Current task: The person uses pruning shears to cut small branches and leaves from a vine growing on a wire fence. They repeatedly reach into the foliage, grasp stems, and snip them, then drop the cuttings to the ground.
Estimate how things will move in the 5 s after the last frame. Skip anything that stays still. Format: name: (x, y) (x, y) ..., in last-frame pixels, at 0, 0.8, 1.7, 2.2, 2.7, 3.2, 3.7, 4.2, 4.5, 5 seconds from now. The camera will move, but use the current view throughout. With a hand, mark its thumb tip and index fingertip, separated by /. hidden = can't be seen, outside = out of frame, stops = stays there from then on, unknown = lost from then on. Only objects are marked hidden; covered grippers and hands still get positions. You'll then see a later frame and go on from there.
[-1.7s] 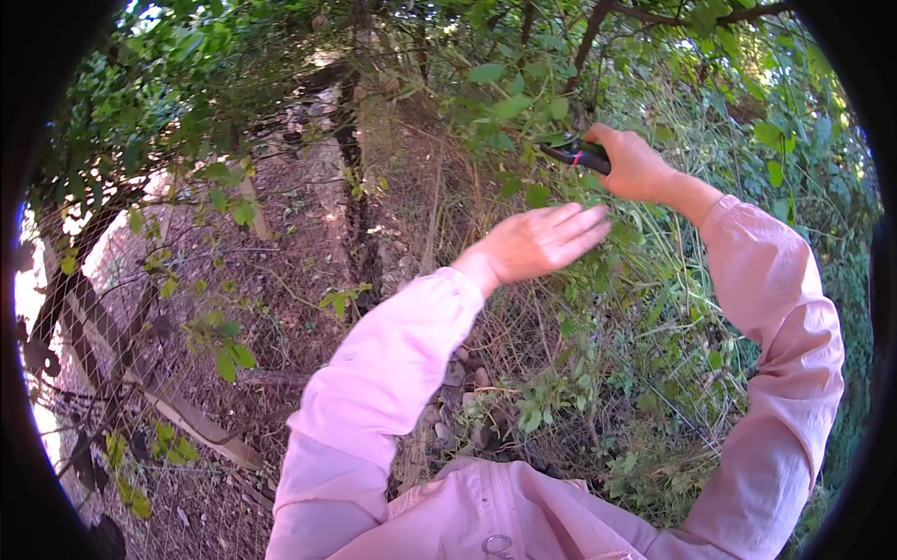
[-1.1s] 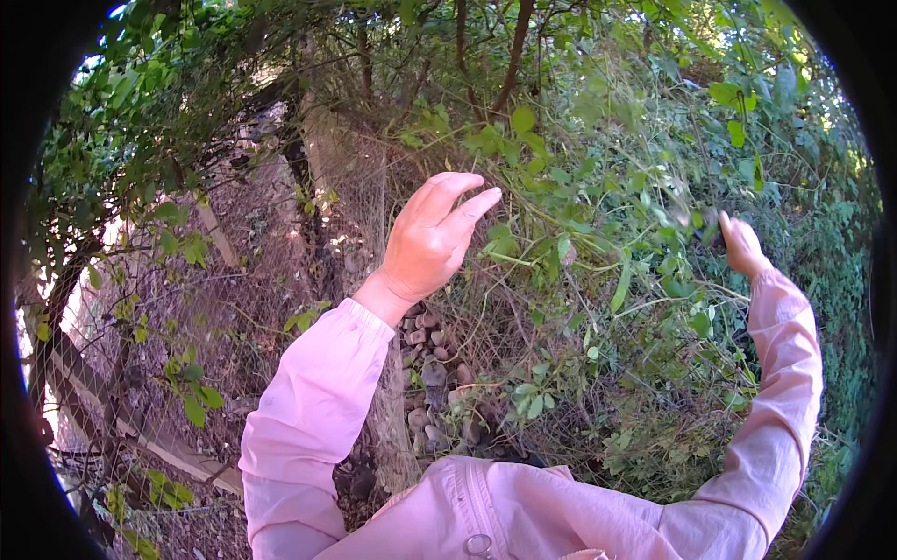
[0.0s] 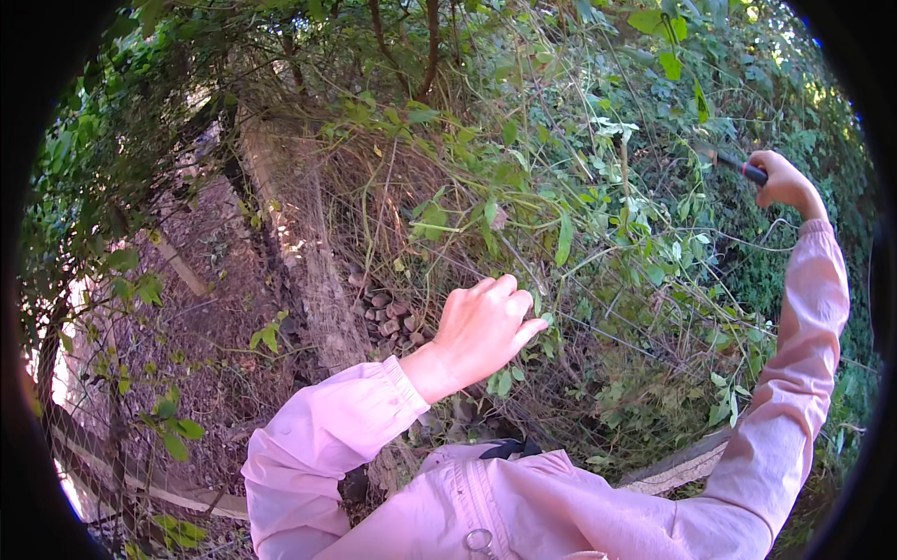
black and red pruning shears: (739, 167) (603, 231) (795, 238) (817, 154) (740, 167) (617, 196) (530, 153) (483, 146) (450, 114) (357, 97)
left hand: (540, 326)/(523, 309) (524, 294)/(522, 290) (506, 279)/(522, 245) (489, 271)/(499, 248) (457, 254)/(453, 261) (514, 281)/(500, 287) (458, 274)/(442, 237) (456, 277)/(436, 237) (451, 274)/(434, 237) (401, 259)/(388, 236)
right hand: (761, 200)/(755, 174) (634, 248)/(625, 221) (797, 246)/(801, 249) (808, 136)/(805, 135) (726, 210)/(702, 168) (602, 307)/(579, 235) (532, 261)/(511, 200) (492, 230)/(474, 195) (459, 169)/(450, 160) (358, 137)/(359, 144)

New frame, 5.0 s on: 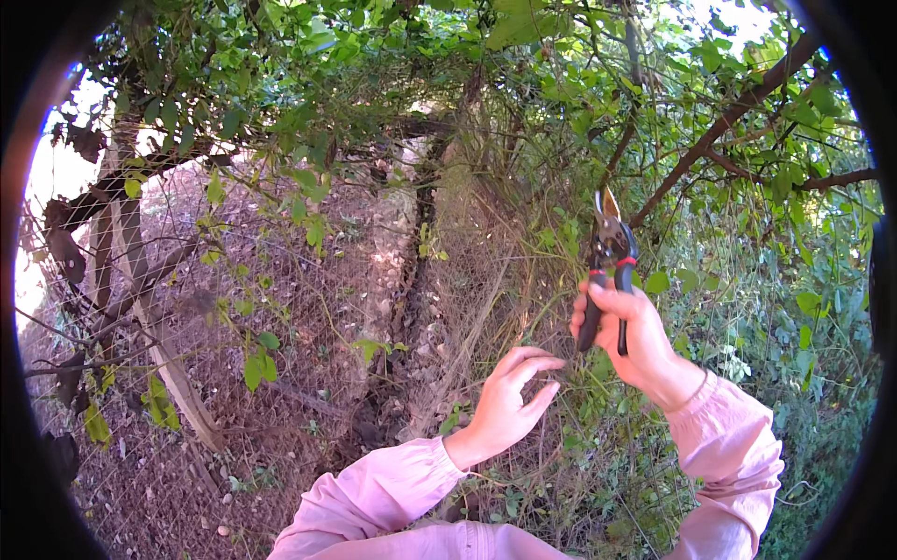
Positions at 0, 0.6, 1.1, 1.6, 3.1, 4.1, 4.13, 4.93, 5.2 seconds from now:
black and red pruning shears: (611, 252) (616, 129) (589, 100) (608, 124) (576, 87) (592, 125) (596, 125) (643, 100) (631, 120)
left hand: (556, 386)/(559, 364) (490, 369)/(494, 349) (456, 365)/(463, 347) (451, 371)/(459, 354) (440, 377)/(446, 362) (443, 388)/(451, 375) (443, 388)/(451, 375) (436, 388)/(444, 376) (434, 390)/(441, 378)
right hand: (596, 284)/(587, 285) (598, 133)/(592, 136) (578, 103)/(568, 106) (594, 125)/(592, 128) (561, 97)/(558, 102) (570, 125)/(569, 132) (576, 125)/(575, 131) (630, 90)/(627, 98) (612, 113)/(612, 117)

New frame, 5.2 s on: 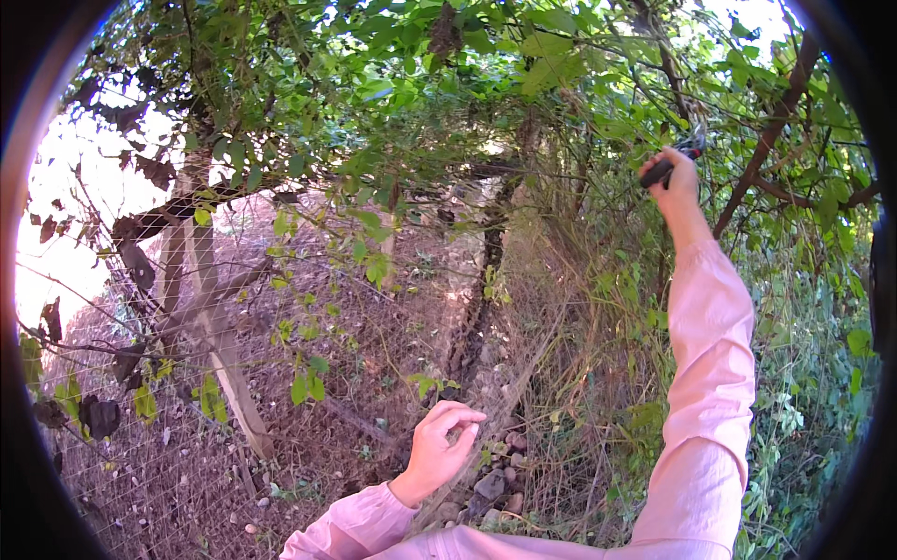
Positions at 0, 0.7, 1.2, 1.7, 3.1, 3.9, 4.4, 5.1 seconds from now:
black and red pruning shears: (681, 153) (501, 242) (363, 358) (352, 364) (310, 311) (340, 340) (325, 396) (351, 421)
dry forked branch with dead leaves: hidden hidden hidden (142, 349) (142, 349) (163, 342) (163, 344) (168, 368)
left hand: (474, 428)/(482, 417) (471, 422)/(470, 401) (356, 402)/(381, 382) (388, 403)/(384, 377) (260, 394)/(242, 383) (259, 379)/(238, 376) (250, 385)/(239, 385) (269, 398)/(262, 389)
right hand: (662, 148)/(662, 152) (480, 282)/(481, 278) (373, 417)/(370, 366) (376, 439)/(358, 375) (317, 368)/(317, 348) (349, 398)/(345, 369) (351, 445)/(327, 399) (377, 474)/(344, 419)

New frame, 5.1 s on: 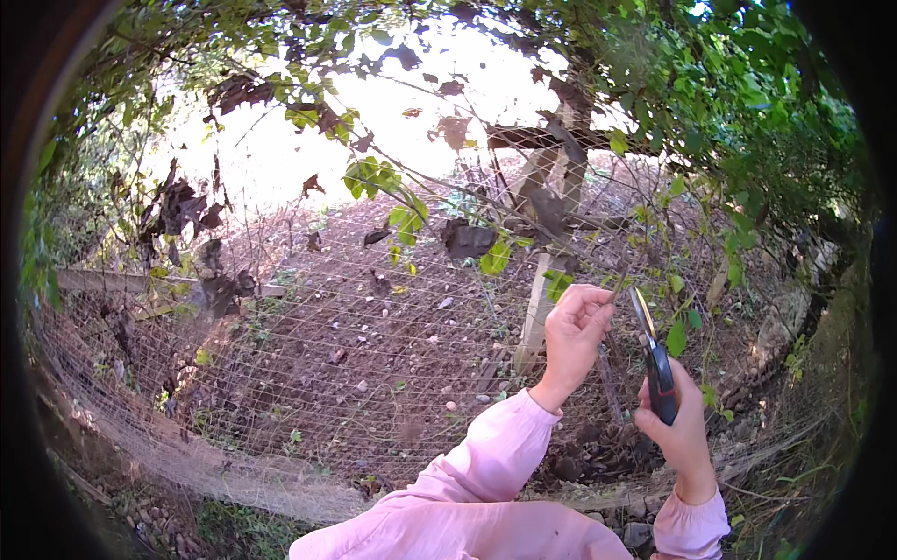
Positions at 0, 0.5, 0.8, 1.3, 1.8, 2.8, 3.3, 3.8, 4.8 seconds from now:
black and red pruning shears: (656, 364) (657, 338) (614, 279) (604, 254) (593, 249) (610, 273) (600, 287) (543, 244) (547, 311)
dry forked branch with dead leaves: (540, 238) (552, 228) (538, 223) (526, 221) (523, 219) (525, 230) (537, 238) (527, 243) (591, 243)
left hand: (610, 306)/(609, 296) (640, 329)/(637, 310) (644, 350)/(645, 334) (650, 344)/(651, 327) (648, 344)/(649, 328) (653, 341)/(655, 324) (657, 342)/(661, 325) (666, 346)/(669, 329) (645, 338)/(649, 324)
right hand: (639, 416)/(651, 361) (652, 410)/(625, 357) (623, 342)/(583, 315) (623, 292)/(573, 287) (611, 277)/(571, 283) (606, 325)/(589, 303) (600, 355)/(575, 322) (553, 310)/(528, 287) (538, 381)/(518, 348)

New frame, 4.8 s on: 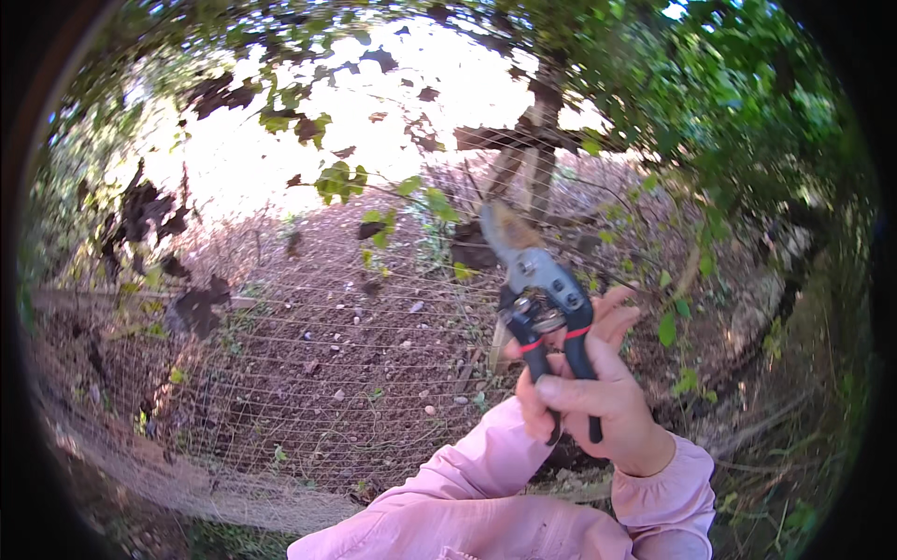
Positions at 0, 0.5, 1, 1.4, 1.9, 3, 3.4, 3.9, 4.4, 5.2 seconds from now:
black and red pruning shears: (544, 308) (651, 389) (633, 410) (622, 401) (616, 393) (618, 385) (618, 398) (639, 408) (643, 410) (647, 419)
dry forked branch with dead leaves: (563, 236) (595, 233) (543, 195) (536, 198) (550, 207) (564, 214) (555, 211) (563, 239) stops
left hand: (629, 330)/(634, 315) (604, 267)/(604, 264) (570, 238)/(568, 228) (558, 238)/(560, 231) (569, 246)/(567, 242) (577, 251)/(575, 246) (565, 246)/(565, 242) (569, 274)/(543, 246) outside outside
right hand: (543, 378)/(515, 347) (626, 441)/(622, 405) (618, 453)/(609, 424) (613, 450)/(594, 421) (605, 437)/(589, 413) (602, 418)/(596, 406) (600, 428)/(595, 416) (612, 443)/(610, 416) (615, 446)/(616, 416) (620, 453)/(619, 424)

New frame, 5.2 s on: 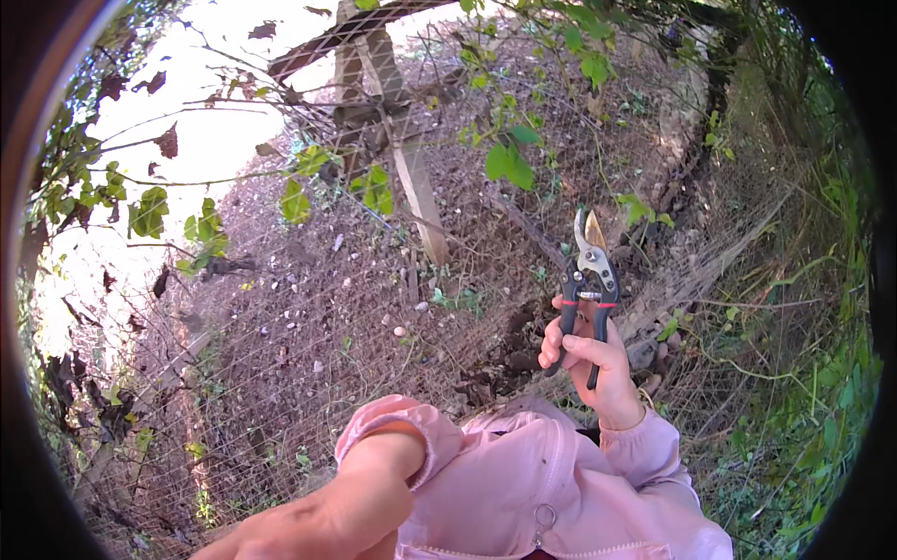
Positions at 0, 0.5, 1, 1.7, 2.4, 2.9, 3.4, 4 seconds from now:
black and red pruning shears: (590, 283) (595, 283) (625, 269) (628, 257) (581, 222) (628, 221) (649, 259) (616, 282)
left hand: outside (254, 303)/(213, 301) (486, 211)/(481, 192) (497, 167)/(498, 156) (444, 162)/(437, 151) (498, 216)/(461, 146) (527, 268)/(513, 248) (511, 237)/(507, 238)
right hand: (571, 339)/(559, 299) (572, 336)/(563, 296) (590, 313)/(596, 274) (587, 297)/(604, 267) (573, 245)/(593, 222) (623, 251)/(646, 229) (644, 293)/(668, 267) (610, 319)/(633, 288)

